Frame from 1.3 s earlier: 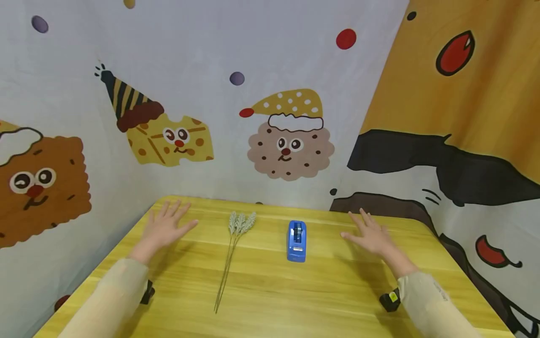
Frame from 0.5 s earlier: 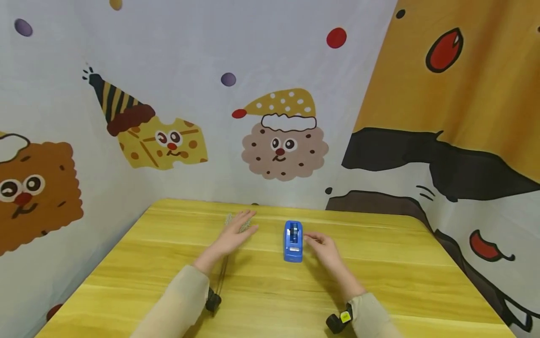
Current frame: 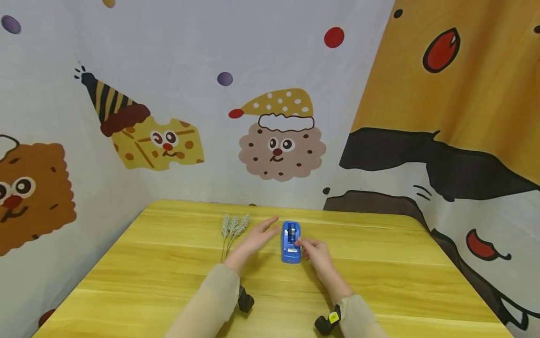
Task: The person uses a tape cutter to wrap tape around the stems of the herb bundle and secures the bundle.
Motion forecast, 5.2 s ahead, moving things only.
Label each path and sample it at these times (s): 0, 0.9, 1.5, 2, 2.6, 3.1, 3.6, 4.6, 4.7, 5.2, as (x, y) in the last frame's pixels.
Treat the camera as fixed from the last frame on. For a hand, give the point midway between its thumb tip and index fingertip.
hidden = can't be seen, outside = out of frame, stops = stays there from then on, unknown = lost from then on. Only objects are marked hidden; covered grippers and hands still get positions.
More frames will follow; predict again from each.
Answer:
left hand: (280, 222) (291, 234) stops
right hand: (299, 243) (297, 247) (293, 248) (293, 248) (293, 248) (294, 247) (293, 248) (294, 256) (294, 257) (294, 262)

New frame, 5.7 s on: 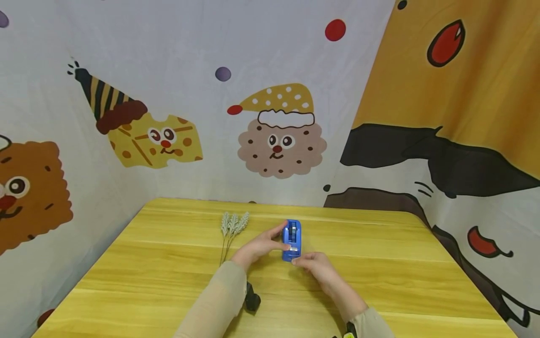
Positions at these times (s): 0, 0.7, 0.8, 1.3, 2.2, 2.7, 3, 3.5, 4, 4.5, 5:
clear tape strip: (293, 253) (294, 259) (294, 259) (294, 261) (295, 265) (295, 270) stops
right hand: (295, 265) (295, 271) (295, 271) (295, 271) (298, 282) (298, 290) stops

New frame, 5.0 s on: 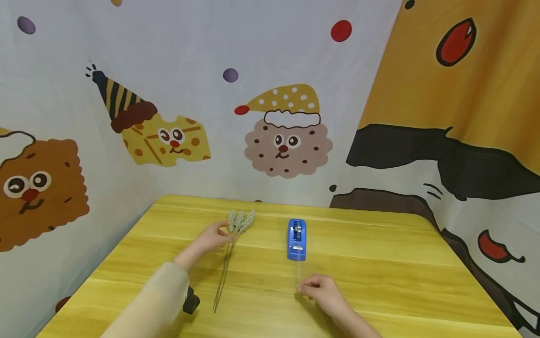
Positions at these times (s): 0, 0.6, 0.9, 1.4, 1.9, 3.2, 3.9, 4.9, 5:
pale green herb bundle: (234, 239) (234, 240) (234, 239) (232, 236) (232, 236) (235, 197) (237, 240) (279, 279) (286, 279)
left hand: (233, 232) (231, 253) (231, 253) (229, 256) (229, 259) (219, 213) (204, 253) (260, 281) (267, 280)
right hand: (299, 290) (300, 291) (299, 291) (299, 290) (299, 290) (300, 290) (302, 281) (298, 271) (298, 271)

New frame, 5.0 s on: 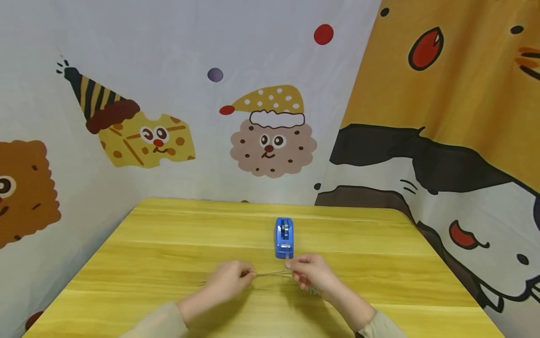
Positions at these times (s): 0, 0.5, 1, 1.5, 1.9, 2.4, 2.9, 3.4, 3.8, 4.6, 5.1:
pale green herb bundle: (281, 274) (322, 271) stops
left hand: (257, 279) (280, 277) (285, 280) (285, 280) (286, 275) stops
right hand: (287, 268) (288, 277) (289, 281) (290, 282) (289, 280) (290, 276) (288, 273) (291, 270) (290, 274) (289, 273) (290, 282)

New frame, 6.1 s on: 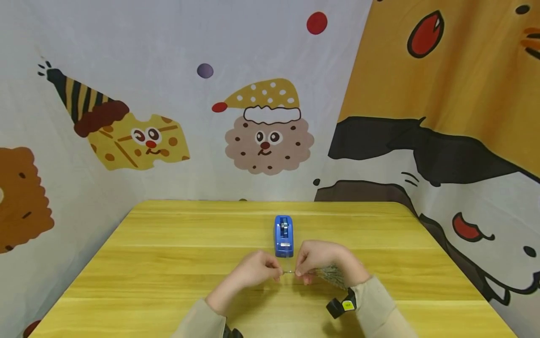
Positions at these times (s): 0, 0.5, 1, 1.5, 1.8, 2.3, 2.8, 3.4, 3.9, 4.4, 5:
pale green herb bundle: (324, 273) (325, 270) (325, 274) (325, 274) (325, 274) (328, 273) (327, 275) (327, 272) (328, 270) (341, 256) (342, 260)

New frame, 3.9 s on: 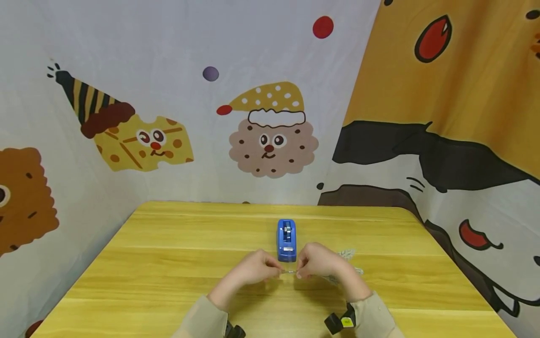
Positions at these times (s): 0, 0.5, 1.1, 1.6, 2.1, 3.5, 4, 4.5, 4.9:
pale green herb bundle: (332, 275) (345, 262) (346, 265) (348, 265) (350, 268) (344, 261) (345, 261) (347, 262) (341, 255)

